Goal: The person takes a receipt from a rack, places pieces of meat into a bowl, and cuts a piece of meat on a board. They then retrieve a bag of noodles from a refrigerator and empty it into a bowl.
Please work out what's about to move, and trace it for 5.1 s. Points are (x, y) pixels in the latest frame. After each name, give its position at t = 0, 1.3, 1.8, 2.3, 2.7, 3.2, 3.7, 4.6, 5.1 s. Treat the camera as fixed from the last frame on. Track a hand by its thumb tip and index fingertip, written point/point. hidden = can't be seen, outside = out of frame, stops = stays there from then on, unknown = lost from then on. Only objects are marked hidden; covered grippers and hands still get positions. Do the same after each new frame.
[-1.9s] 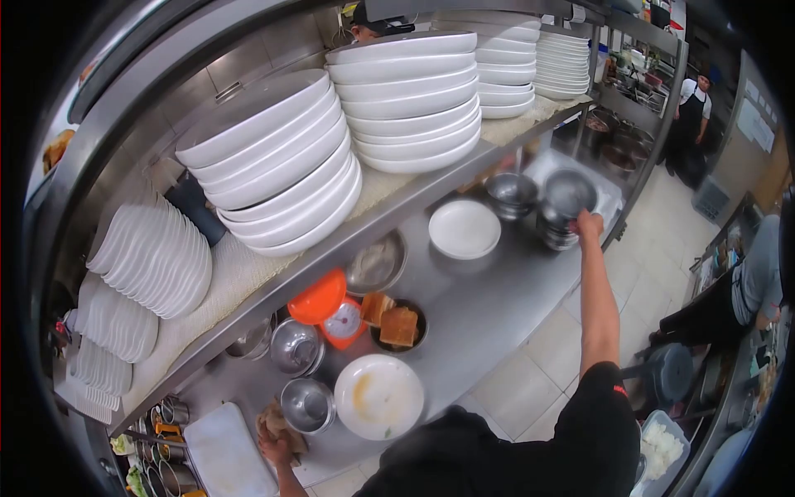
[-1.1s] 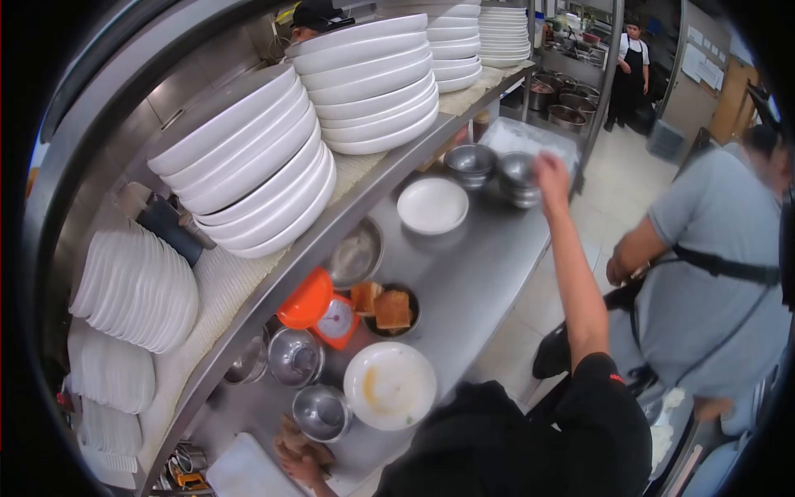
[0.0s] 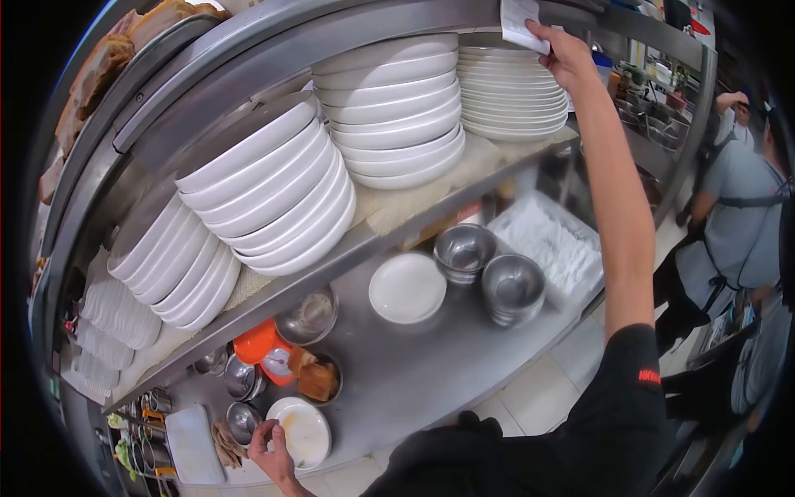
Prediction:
white paper receipt: (522, 22) (241, 108) (227, 111) (231, 125) (231, 125) (231, 125) (231, 125) hidden hidden
small steel bowl: (513, 282) (513, 282) (513, 282) (513, 282) (513, 282) (512, 282) (518, 277) (582, 252) (591, 235)
left hand: (277, 428)/(274, 425) (288, 429)/(288, 426) (290, 426)/(289, 424) (301, 418)/(302, 416) (379, 385)/(378, 383) (494, 289)/(477, 288) (490, 281)/(486, 278) (574, 269)/(570, 274) (584, 250)/(581, 254)
right hand: (526, 22)/(532, 29) (241, 100)/(261, 101) (207, 106)/(270, 67) (305, 114)/(343, 92) (581, 236)/(584, 231) (624, 307)/(624, 309) (653, 268)/(653, 270) (588, 166)/(583, 150) (590, 169)/(584, 157)

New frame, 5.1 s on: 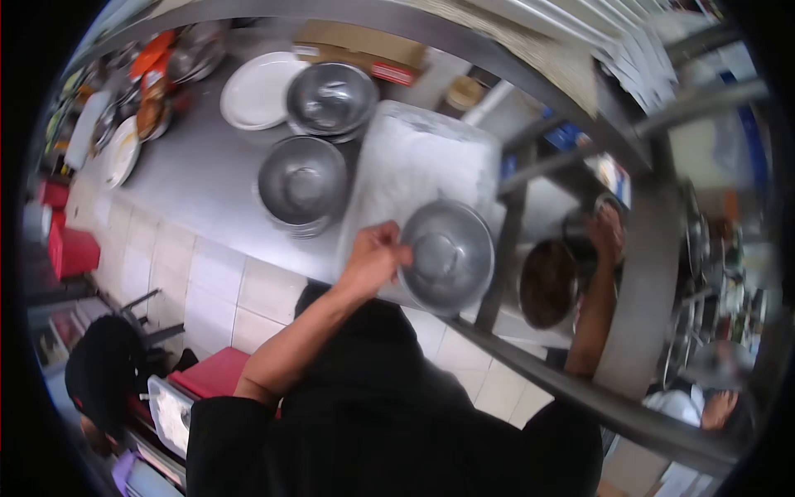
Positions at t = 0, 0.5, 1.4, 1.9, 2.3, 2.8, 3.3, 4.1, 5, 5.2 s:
small steel bowl: (445, 256) (509, 236) (518, 233) (486, 247) (207, 246) (91, 252) (56, 210) (111, 76) (124, 58) (124, 58)
raw meat pieces: hidden hidden (500, 233) (468, 248) (216, 250) (99, 260) (59, 217) (114, 77) (128, 59) (128, 59)
brown cloth: (97, 135) (97, 135) (97, 135) (97, 135) (97, 135) (97, 135) (97, 135) (98, 129) (77, 161) (86, 142)
left hand: (408, 255)/(393, 252) (480, 228)/(467, 225) (487, 224)/(477, 222) (445, 239)/(444, 232) (189, 261)/(195, 239) (93, 271)/(92, 266) (54, 235)/(54, 231) (109, 80)/(109, 79) (76, 133)/(78, 133) (66, 159)/(70, 159)
right hand: (588, 217)/(600, 201) (592, 220)/(601, 206) (541, 242)/(536, 231) (617, 257)/(616, 244) (600, 385)/(607, 384) (189, 166)/(206, 149) (71, 181)/(70, 171) (88, 141)/(94, 124) (71, 163)/(76, 156) (81, 143)/(86, 134)

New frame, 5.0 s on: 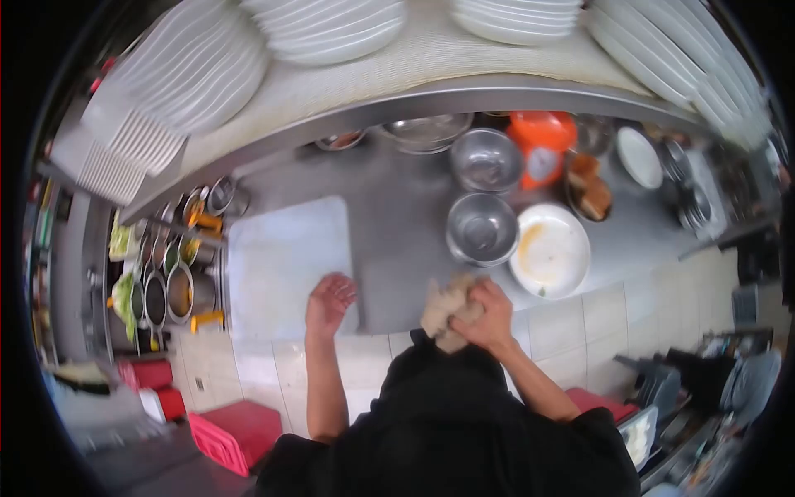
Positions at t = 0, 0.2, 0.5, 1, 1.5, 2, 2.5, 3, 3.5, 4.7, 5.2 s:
brown cloth: (450, 311) (393, 280) (378, 268) hidden hidden hidden hidden hidden hidden (398, 265) (398, 265)
glass refrigerator door: outside outside outside outside outside outside outside (181, 496) (187, 496) outside outside
left hand: (329, 277)/(339, 275) (343, 332)/(352, 328) (338, 388)/(346, 384) outside unknown
right hand: (454, 318)/(470, 300) (398, 284)/(406, 263) (377, 269)/(388, 253) (302, 319)/(301, 295) (231, 394)/(224, 382) (225, 471)/(222, 470) outside (188, 447)/(184, 444) (183, 440)/(181, 434) (219, 472)/(211, 469) outside

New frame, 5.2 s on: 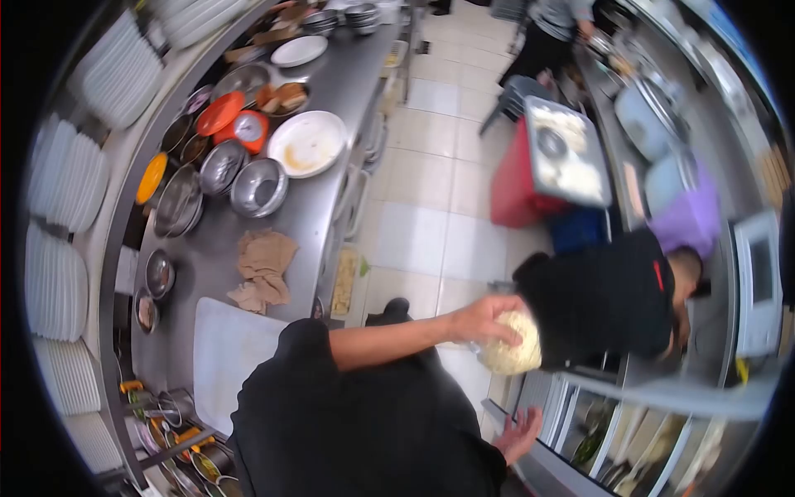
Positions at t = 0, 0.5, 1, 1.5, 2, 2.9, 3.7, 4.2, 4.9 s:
clear plastic noodle bag: (509, 342) (403, 212) (360, 150) (317, 164) (286, 212) (247, 179) (254, 182) (238, 164) (256, 123)
bundle of yellow noodles: (512, 342) (403, 208) (355, 145) (313, 161) (283, 209) (243, 174) (252, 177) (249, 177) (250, 184)
left hand: (517, 343)/(529, 324) (399, 205)/(404, 171) (367, 136)/(346, 118) (323, 153)/(299, 148) (282, 210)/(285, 214) (234, 179)/(230, 193) (243, 188)/(240, 193) (231, 210)/(227, 214) (239, 211)/(240, 213)
right hand: (540, 421)/(540, 408) (426, 203)/(417, 208) (358, 141)/(354, 151) (303, 140)/(329, 158) (245, 193)/(273, 206) (231, 165)/(249, 153) (250, 171)/(251, 165) (239, 146)/(241, 152) (261, 102)/(258, 115)

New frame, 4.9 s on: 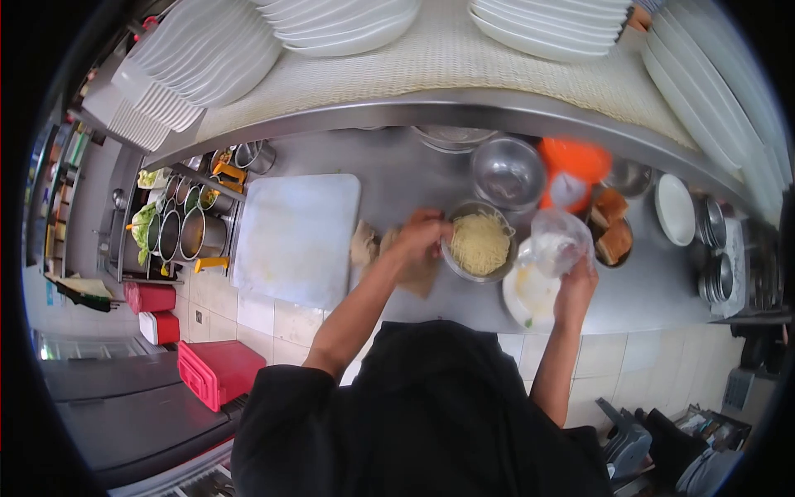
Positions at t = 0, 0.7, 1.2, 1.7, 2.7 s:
clear plastic noodle bag: (556, 242) (466, 270) (300, 235) hidden hidden
bundle of yellow noodles: (479, 244) (316, 147) stops
small steel bowl: (478, 241) (317, 146) stops
shiny steel bowl: (508, 173) (508, 173) (508, 173) (508, 173) (516, 197)
left hand: (446, 232)/(447, 231) (314, 158)/(316, 156) (293, 233)/(299, 228) (196, 227)/(196, 237) (357, 273)/(365, 273)
right hand: (584, 247)/(570, 240) (485, 269)/(483, 246) (302, 244)/(297, 220) (435, 214)/(435, 193) (517, 251)/(519, 246)

